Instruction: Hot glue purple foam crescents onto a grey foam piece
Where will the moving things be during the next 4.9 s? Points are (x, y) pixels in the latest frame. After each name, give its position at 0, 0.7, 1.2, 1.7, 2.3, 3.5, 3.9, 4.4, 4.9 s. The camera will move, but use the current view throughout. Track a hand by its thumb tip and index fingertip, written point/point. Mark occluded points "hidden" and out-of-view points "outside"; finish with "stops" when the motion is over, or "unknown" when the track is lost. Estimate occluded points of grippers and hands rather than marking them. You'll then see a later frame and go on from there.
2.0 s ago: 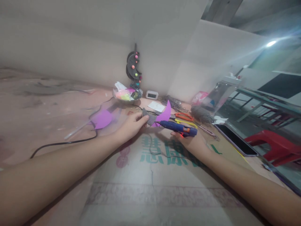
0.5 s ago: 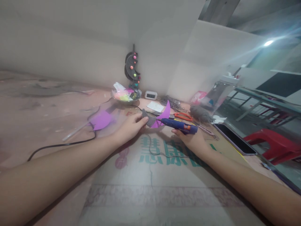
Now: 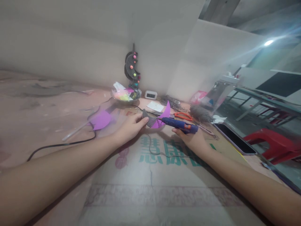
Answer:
blue hot glue gun: (181, 126) (184, 124) (196, 105) (162, 100) (159, 101) (162, 102) stops
purple and grey foam crescent: (160, 118) (161, 119) (163, 117) (164, 121) (160, 112) (162, 126) (161, 117) (162, 114) (157, 107)
thin twine string: (159, 154) (159, 154) (159, 154) (159, 154) (159, 154) (164, 121) (159, 124) (153, 128) (152, 129)
left hand: (149, 119)/(145, 127) (149, 118)/(145, 126) (149, 117)/(145, 125) (152, 120)/(146, 126) (148, 114)/(143, 121) (150, 120)/(144, 128) (148, 116)/(143, 125) (149, 117)/(146, 124) (150, 118)/(148, 124)
right hand: (173, 128)/(175, 126) (176, 127)/(177, 132) (191, 104)/(187, 110) (160, 105)/(162, 104) (173, 109)/(171, 104) (169, 117)/(169, 119) (159, 138)/(162, 142) (154, 131)/(152, 135) (152, 131)/(150, 131)

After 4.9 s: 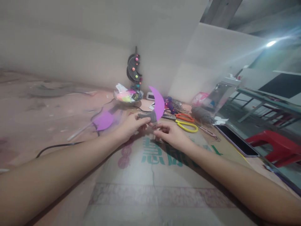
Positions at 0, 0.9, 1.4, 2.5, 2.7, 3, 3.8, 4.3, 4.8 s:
purple and grey foam crescent: (159, 109) (167, 124) (167, 130) (173, 145) (175, 148) (179, 152) (167, 115) (163, 114) (162, 113)
thin twine string: (154, 130) (167, 122) (168, 121) (175, 126) (175, 126) (173, 130) hidden hidden hidden
left hand: (152, 119)/(150, 125) (156, 126)/(151, 133) (156, 128)/(150, 134) (159, 139)/(154, 144) (159, 142)/(153, 146) (160, 146)/(153, 149) (158, 126)/(153, 133) (156, 124)/(151, 133) (157, 123)/(152, 134)
right hand: (154, 132)/(152, 132) (171, 119)/(170, 124) (172, 119)/(171, 120) (179, 121)/(176, 121) (178, 122)/(175, 120) (174, 124)/(172, 121) (166, 119)/(168, 127) (166, 121)/(168, 123) (167, 125)/(162, 124)

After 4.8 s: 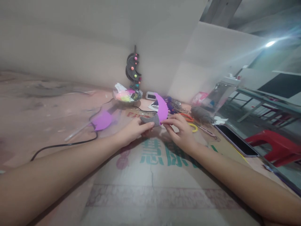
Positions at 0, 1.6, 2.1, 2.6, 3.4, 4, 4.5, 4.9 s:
purple and grey foam crescent: (161, 113) (150, 111) (151, 110) stops
thin twine string: hidden (161, 127) (174, 135) (175, 135) (160, 121) stops
right hand: (166, 125)/(161, 124) (163, 118)/(162, 124) (200, 128)/(203, 127) (202, 106)/(201, 107) (169, 126)/(162, 121) stops

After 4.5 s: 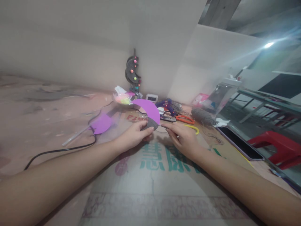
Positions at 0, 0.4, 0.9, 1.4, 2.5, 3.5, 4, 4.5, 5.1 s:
purple and grey foam crescent: (151, 111) (152, 111) (152, 111) (152, 111) (154, 110) (156, 112) (163, 116) (166, 125) (167, 140)
left hand: (156, 128)/(150, 134) (156, 128)/(151, 134) (156, 129)/(151, 134) (156, 129)/(151, 134) (155, 129)/(152, 135) (157, 131)/(149, 138) (158, 134)/(154, 143) (151, 121)/(146, 129) (155, 125)/(150, 133)
right hand: (169, 130)/(161, 127) (169, 130)/(161, 126) (169, 130)/(161, 125) (168, 130)/(161, 125) (169, 129)/(162, 123) (180, 116)/(176, 113) (178, 112)/(170, 115) (161, 133)/(164, 137) (166, 135)/(160, 118)

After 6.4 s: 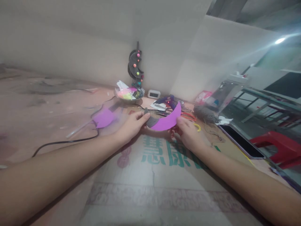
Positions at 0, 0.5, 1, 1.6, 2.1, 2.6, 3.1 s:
blue hot glue gun: (166, 101) (166, 101) (166, 101) (166, 101) (166, 101) (168, 101) (179, 92)
purple and grey foam crescent: (165, 123) (170, 122) (152, 135) stops
left hand: (151, 114)/(146, 124) (156, 122)/(155, 120) (154, 118)/(148, 126) (153, 117)/(148, 123) stops
right hand: (175, 117)/(171, 126) (167, 125)/(169, 127) (166, 132)/(162, 132) (168, 126)/(166, 129) (179, 113)/(177, 113) (172, 106)/(173, 102) (174, 98)/(176, 100)

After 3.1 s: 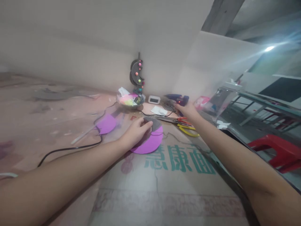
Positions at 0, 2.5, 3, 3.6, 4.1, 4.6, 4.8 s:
blue hot glue gun: (179, 99) (174, 135) (175, 134) (177, 133) (178, 132) (179, 130) (179, 129)
right hand: (174, 104)/(175, 106) (166, 140)/(170, 139) (167, 139)/(171, 139) (168, 137)/(172, 138) (170, 134)/(174, 137) (171, 132)/(175, 134) (171, 132)/(176, 133)

